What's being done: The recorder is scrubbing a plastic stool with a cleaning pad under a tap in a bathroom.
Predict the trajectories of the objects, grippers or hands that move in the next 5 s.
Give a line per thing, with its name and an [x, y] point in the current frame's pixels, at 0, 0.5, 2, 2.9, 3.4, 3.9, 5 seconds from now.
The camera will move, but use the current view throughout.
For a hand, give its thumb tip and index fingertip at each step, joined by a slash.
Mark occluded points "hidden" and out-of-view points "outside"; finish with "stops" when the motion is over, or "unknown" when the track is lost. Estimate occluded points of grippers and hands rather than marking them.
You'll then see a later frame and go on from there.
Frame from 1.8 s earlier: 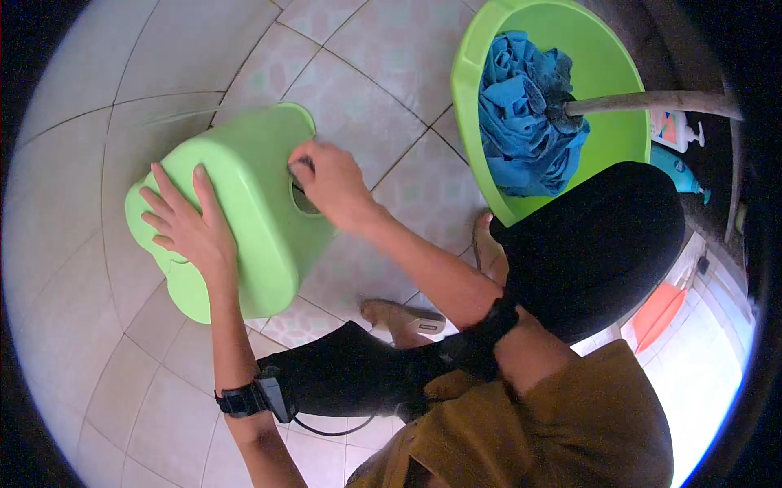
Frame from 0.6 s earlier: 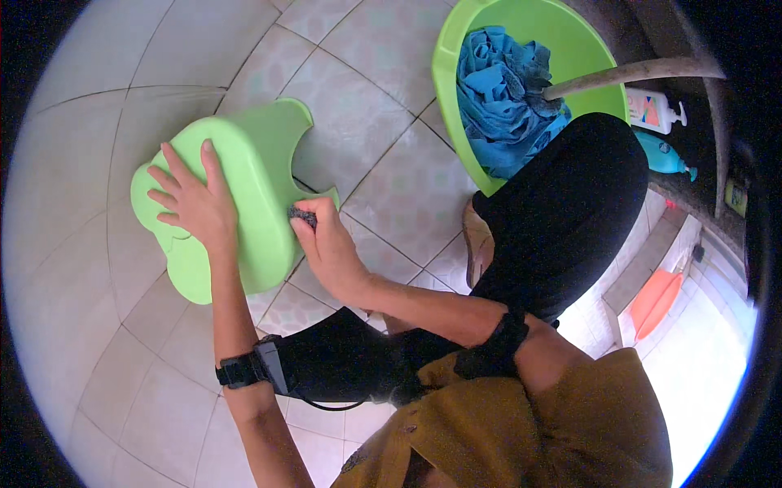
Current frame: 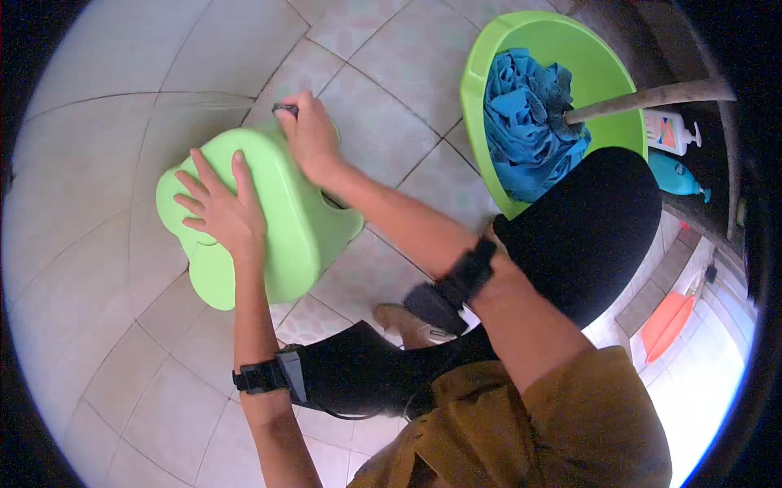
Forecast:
green plastic stool: hidden hidden [245, 213] [244, 227] [248, 226] [247, 231] [255, 234]
steel wool scouring pad: [285, 110] [258, 114] [329, 86] [304, 143] [306, 148] [317, 154] [332, 180]
right hand: [281, 114]/[292, 101] [233, 128]/[230, 121] [304, 78]/[307, 72] [311, 148]/[302, 133] [311, 144]/[303, 142] [325, 155]/[319, 150] [332, 185]/[327, 171]

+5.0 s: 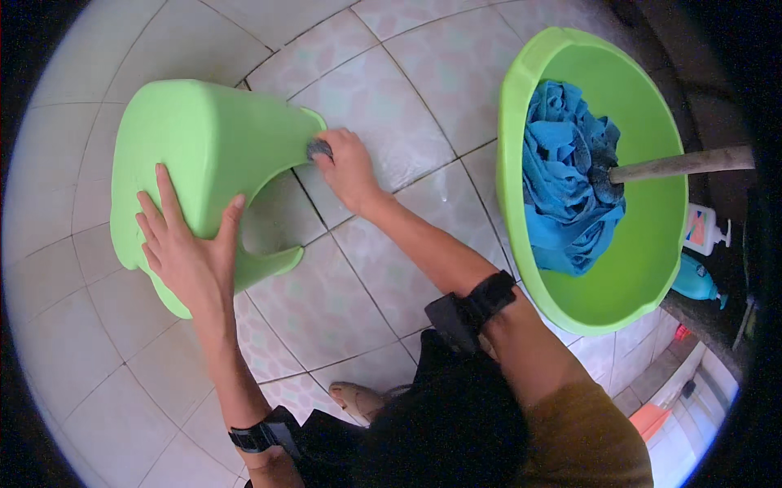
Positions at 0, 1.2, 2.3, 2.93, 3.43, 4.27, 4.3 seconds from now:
green plastic stool: [208, 177] [188, 184] [188, 184] [157, 261] [149, 303] [247, 292] [247, 292]
steel wool scouring pad: [319, 150] outside [254, 19] [309, 57] [326, 55] [503, 20] [502, 22]
green plastic basin: [593, 181] [593, 181] [388, 62] [392, 81] stops
blue mop with wooden handle: [599, 177] [599, 177] [599, 177] [599, 177] outside stops
left hand: [238, 199]/[161, 165] [277, 222]/[291, 204] [239, 194]/[260, 183] [119, 344]/[125, 307] [196, 344]/[177, 325] [316, 333]/[313, 324] [316, 333]/[313, 323]
right hand: [316, 156]/[318, 138] outside [232, 9]/outside [283, 53]/[294, 31] [318, 51]/[320, 19] [484, 28]/outside [484, 28]/outside

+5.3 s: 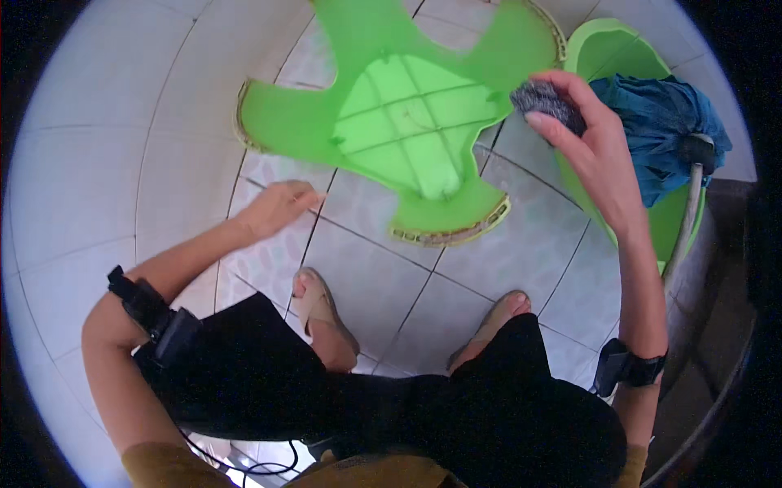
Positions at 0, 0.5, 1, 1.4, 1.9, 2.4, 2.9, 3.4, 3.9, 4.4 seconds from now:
green plastic stool: [403, 122] [396, 117] [324, 61] [367, 51] [374, 43] [393, 44] [406, 32] [404, 27] [420, 28] [387, 43]
steel wool scouring pad: [546, 105] [555, 40] [516, 104] [483, 123] [436, 131] [463, 103] [502, 100] stops
left hand: [320, 205]/[317, 196] [365, 154]/[355, 163] [223, 78]/[219, 59] [279, 13]/outside [289, 4]/outside outside outside [317, 6]/outside outside [306, 9]/outside
right hand: [542, 117]/[543, 89] [538, 55]/[536, 18] [495, 124]/[503, 97] [476, 141]/[484, 123] [441, 147]/[435, 130] [465, 126]/[464, 109] [488, 98]/[490, 82] unknown

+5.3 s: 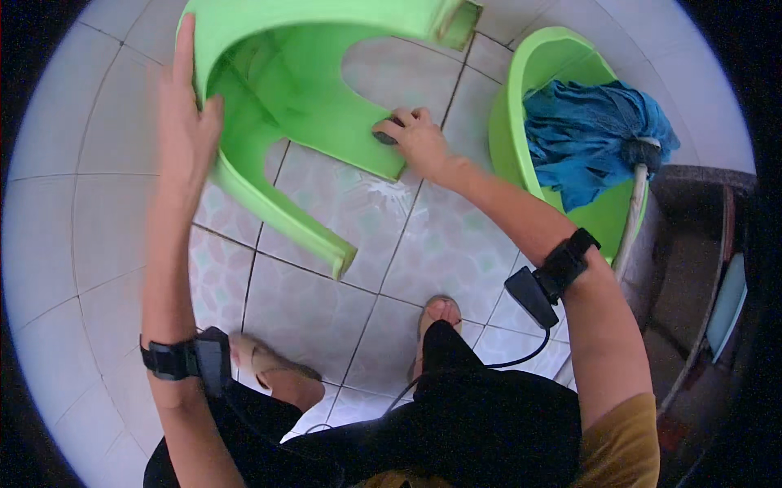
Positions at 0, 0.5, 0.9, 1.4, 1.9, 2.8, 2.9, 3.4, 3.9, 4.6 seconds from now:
green plastic stool: [299, 98] [260, 112] [253, 110] [260, 114] [253, 105] [273, 135] [281, 129] [268, 139] [263, 145] [275, 103]
steel wool scouring pad: [387, 132] [331, 183] [352, 175] [355, 136] [277, 130] [314, 127] [319, 119] [356, 141] [366, 139] [380, 166]
left hand: [205, 91]/[199, 16] [149, 111]/[152, 37] [148, 110]/[150, 31] [156, 107]/[164, 25] [160, 104]/[172, 19] [205, 73]/[257, 13] [219, 65]/[273, 7] [207, 65]/[238, 14] [249, 225]/[232, 196] [188, 88]/[148, 39]
right hand: [398, 144]/[379, 131] [336, 197]/[324, 183] [361, 196]/[345, 179] [360, 157]/[346, 142] [291, 153]/[278, 144] [322, 145]/[306, 129] [331, 132]/[314, 117] [365, 157]/[354, 140] [368, 150]/[363, 130] [384, 179]/[372, 163]

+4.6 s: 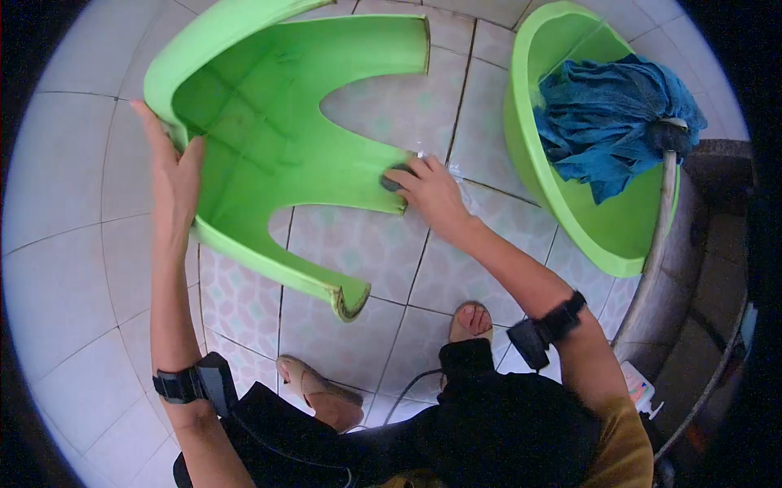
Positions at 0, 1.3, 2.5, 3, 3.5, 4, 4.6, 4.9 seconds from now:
green plastic stool: [275, 134] [270, 139] [279, 144] [269, 162] [259, 168] [260, 157] [287, 118] [289, 117]
steel wool scouring pad: [395, 178] [411, 172] [425, 179] [433, 164] [318, 149] [369, 176] [415, 154] [402, 134]
left hand: [188, 136]/[137, 101] [199, 155]/[138, 122] [201, 150]/[143, 120] [200, 166]/[132, 143] [203, 169]/[134, 148] [198, 161]/[133, 137] [211, 94]/[170, 43] [202, 87]/[167, 36]
right hand: [404, 189]/[389, 174] [413, 179]/[408, 161] [470, 90]/[455, 117] [439, 177]/[426, 154] [327, 157]/[313, 147] [387, 187]/[373, 170] [414, 167]/[400, 151] [409, 150]/[395, 134]

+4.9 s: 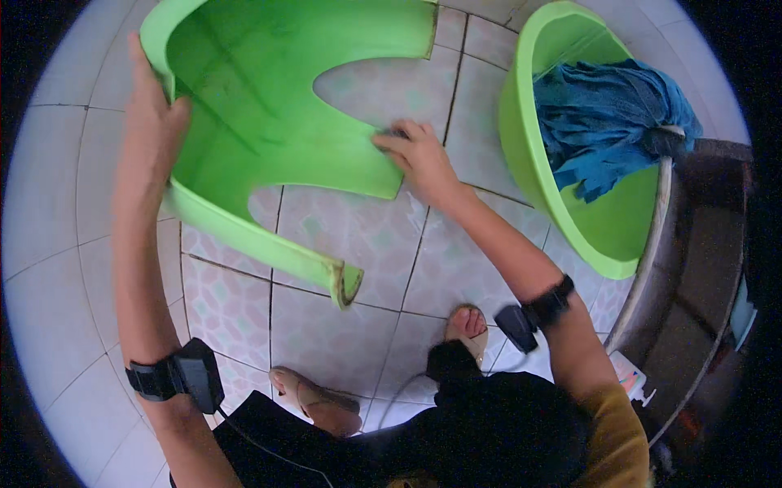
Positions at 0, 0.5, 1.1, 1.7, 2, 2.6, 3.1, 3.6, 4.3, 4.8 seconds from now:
green plastic stool: [269, 122] [269, 121] [239, 145] [240, 196] [253, 171] [261, 143] [260, 144] [251, 129] [269, 115] [267, 93]
steel wool scouring pad: [389, 137] [333, 112] [310, 156] [382, 151] [382, 141] [384, 144] [377, 180] [372, 158] [406, 111] [303, 110]
left hand: [173, 90]/[136, 34] [179, 91]/[140, 28] [170, 143]/[110, 91] [170, 142]/[168, 77] [146, 272]/[102, 154] [155, 109]/[142, 38] [161, 87]/[146, 33] [164, 56]/outside [200, 13]/outside [186, 25]/outside
right hand: [395, 153]/[381, 137] [335, 120]/[321, 107] [331, 164]/[315, 156] [392, 171]/[373, 153] [392, 161]/[372, 147] [388, 162]/[372, 146] [384, 194]/[373, 171] [385, 167]/[369, 150] [413, 134]/[399, 115] [319, 118]/[308, 110]

